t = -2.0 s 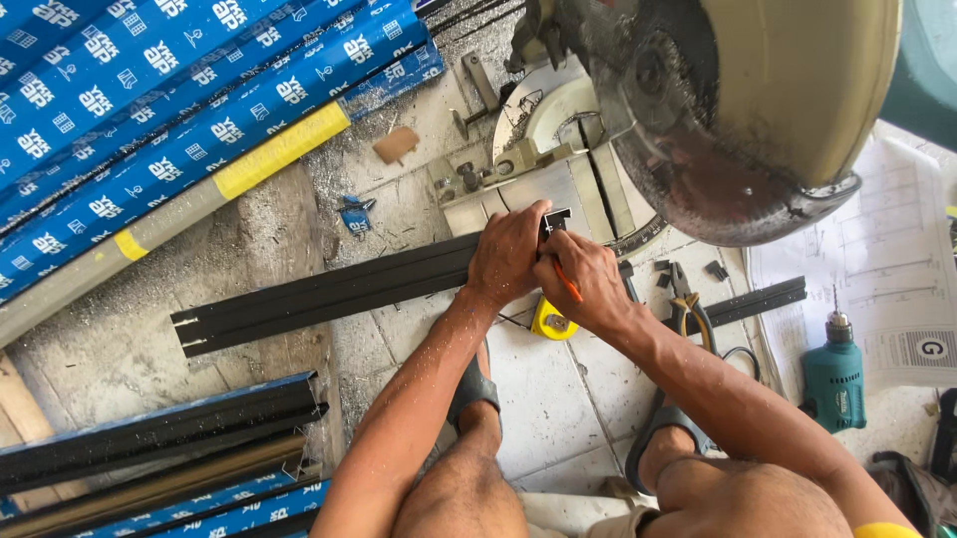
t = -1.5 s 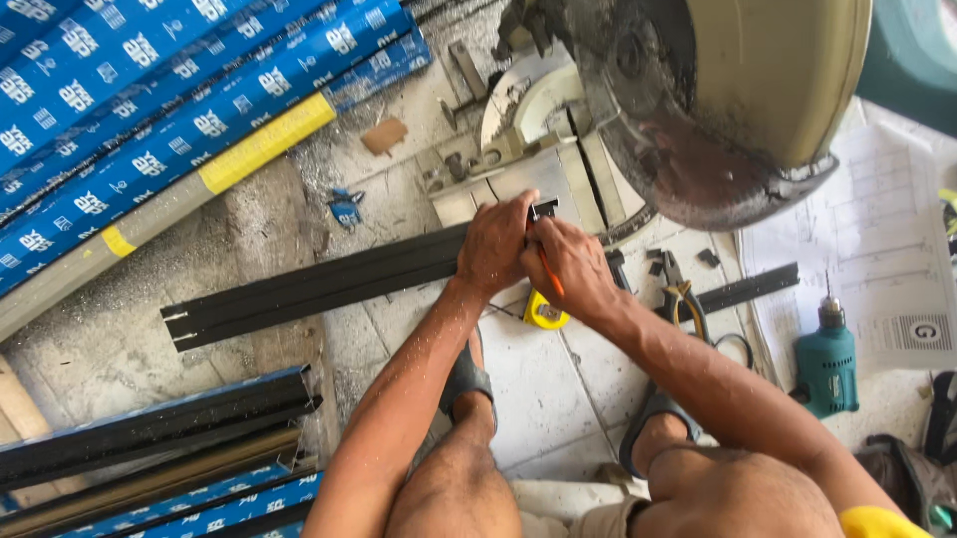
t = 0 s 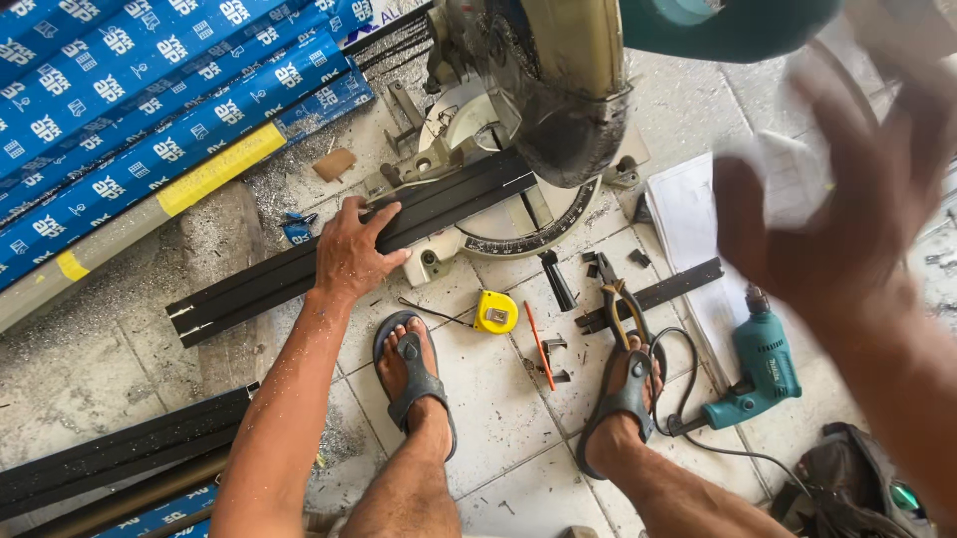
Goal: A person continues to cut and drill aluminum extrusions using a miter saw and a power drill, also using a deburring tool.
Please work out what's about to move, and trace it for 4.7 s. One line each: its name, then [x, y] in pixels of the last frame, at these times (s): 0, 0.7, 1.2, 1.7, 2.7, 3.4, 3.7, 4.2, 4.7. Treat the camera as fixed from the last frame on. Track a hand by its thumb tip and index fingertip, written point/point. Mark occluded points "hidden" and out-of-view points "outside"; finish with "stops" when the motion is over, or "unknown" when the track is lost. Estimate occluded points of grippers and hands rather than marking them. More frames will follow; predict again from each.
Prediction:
black aluminum extrusion: [354, 245] [348, 241] [349, 240] [347, 241] [347, 243] [348, 242] [344, 243] [337, 245] [332, 249]
Makita miter saw with teal handle: [568, 75] [568, 62] [569, 116] [565, 120] [562, 128] stops
left hand: [406, 262]/[399, 208] [397, 262]/[394, 209] [403, 260]/[400, 208] [403, 259]/[399, 208] [403, 259]/[398, 208] [404, 259]/[398, 209] [400, 259]/[396, 210] [389, 261]/[387, 213] [381, 264]/[377, 219]
right hand: [717, 156]/[757, 91] [680, 46]/outside [660, 182]/[716, 79] [656, 194]/[710, 99] [654, 201]/[710, 112] [652, 203]/[708, 114] stops

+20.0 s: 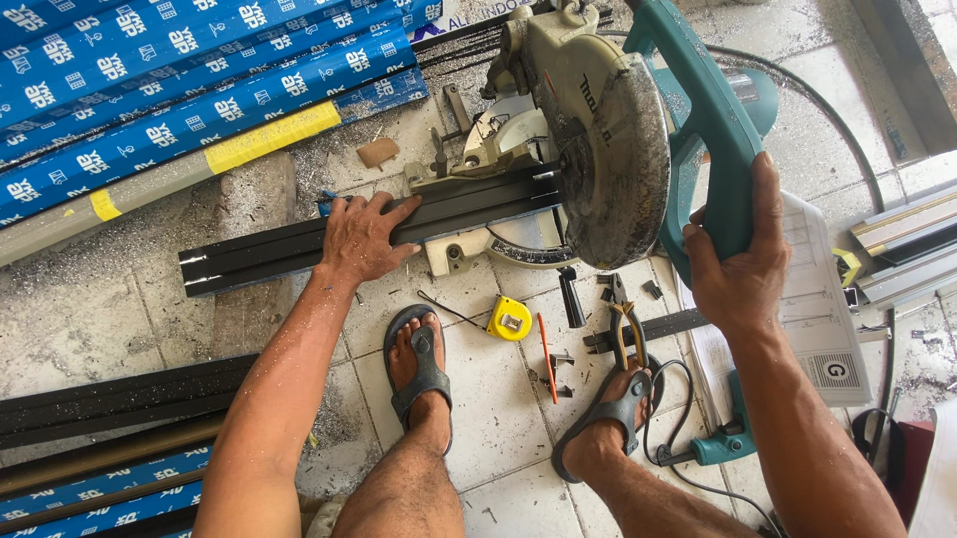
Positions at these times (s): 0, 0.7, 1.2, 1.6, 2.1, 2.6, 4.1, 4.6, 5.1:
black aluminum extrusion: [372, 227] [378, 226] [384, 225] [388, 224] [392, 223] stops
Makita miter saw with teal handle: [619, 152] [620, 153] [620, 153] [620, 153] [619, 152] [620, 152] [631, 130] [636, 116] [633, 126]
left hand: [417, 256]/[419, 206] [423, 254]/[425, 205] [427, 252]/[430, 204] [431, 252]/[433, 203] [435, 251]/[437, 202] [439, 250]/[441, 200] [441, 247]/[446, 197] [436, 251]/[440, 200] [442, 248]/[447, 197]
right hand: [696, 235]/[767, 165] [697, 235]/[768, 164] [697, 235]/[767, 162] [697, 236]/[767, 162] [697, 237]/[768, 163] [698, 236]/[767, 164] [725, 202]/[803, 93] [737, 159]/[825, 37] [726, 189]/[810, 75]

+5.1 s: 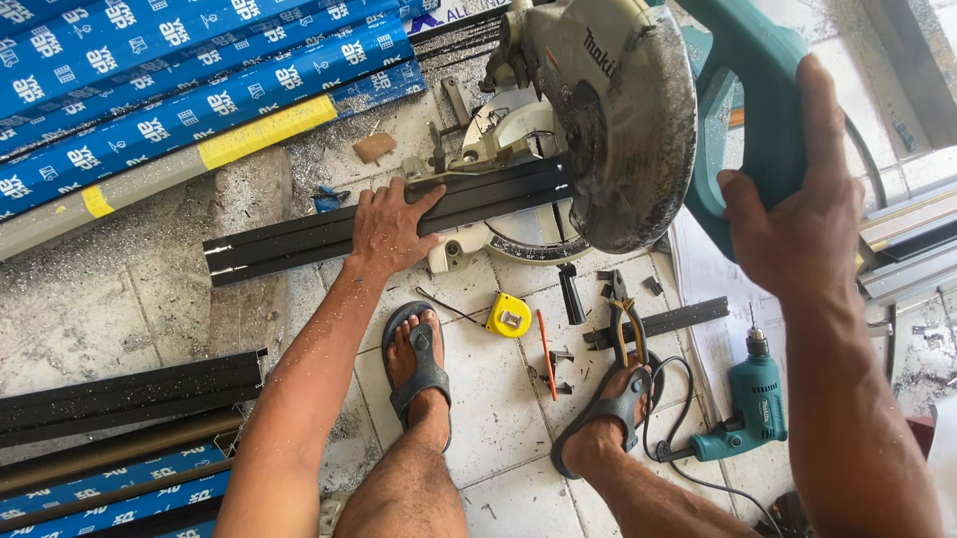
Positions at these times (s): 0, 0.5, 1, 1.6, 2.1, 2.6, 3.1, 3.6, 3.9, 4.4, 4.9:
Makita miter saw with teal handle: [636, 120] [628, 135] [630, 135] [629, 137] [629, 137] [629, 139] [627, 139] [627, 141] [625, 143] stops
right hand: [731, 185]/[821, 67] [715, 209]/[795, 120] [711, 209]/[793, 126] [712, 213]/[790, 129] [711, 212]/[789, 128] [710, 216]/[790, 130] [709, 217]/[787, 133] [706, 221]/[785, 138] [705, 224]/[782, 144] [699, 229]/[779, 155] [697, 232]/[775, 159]

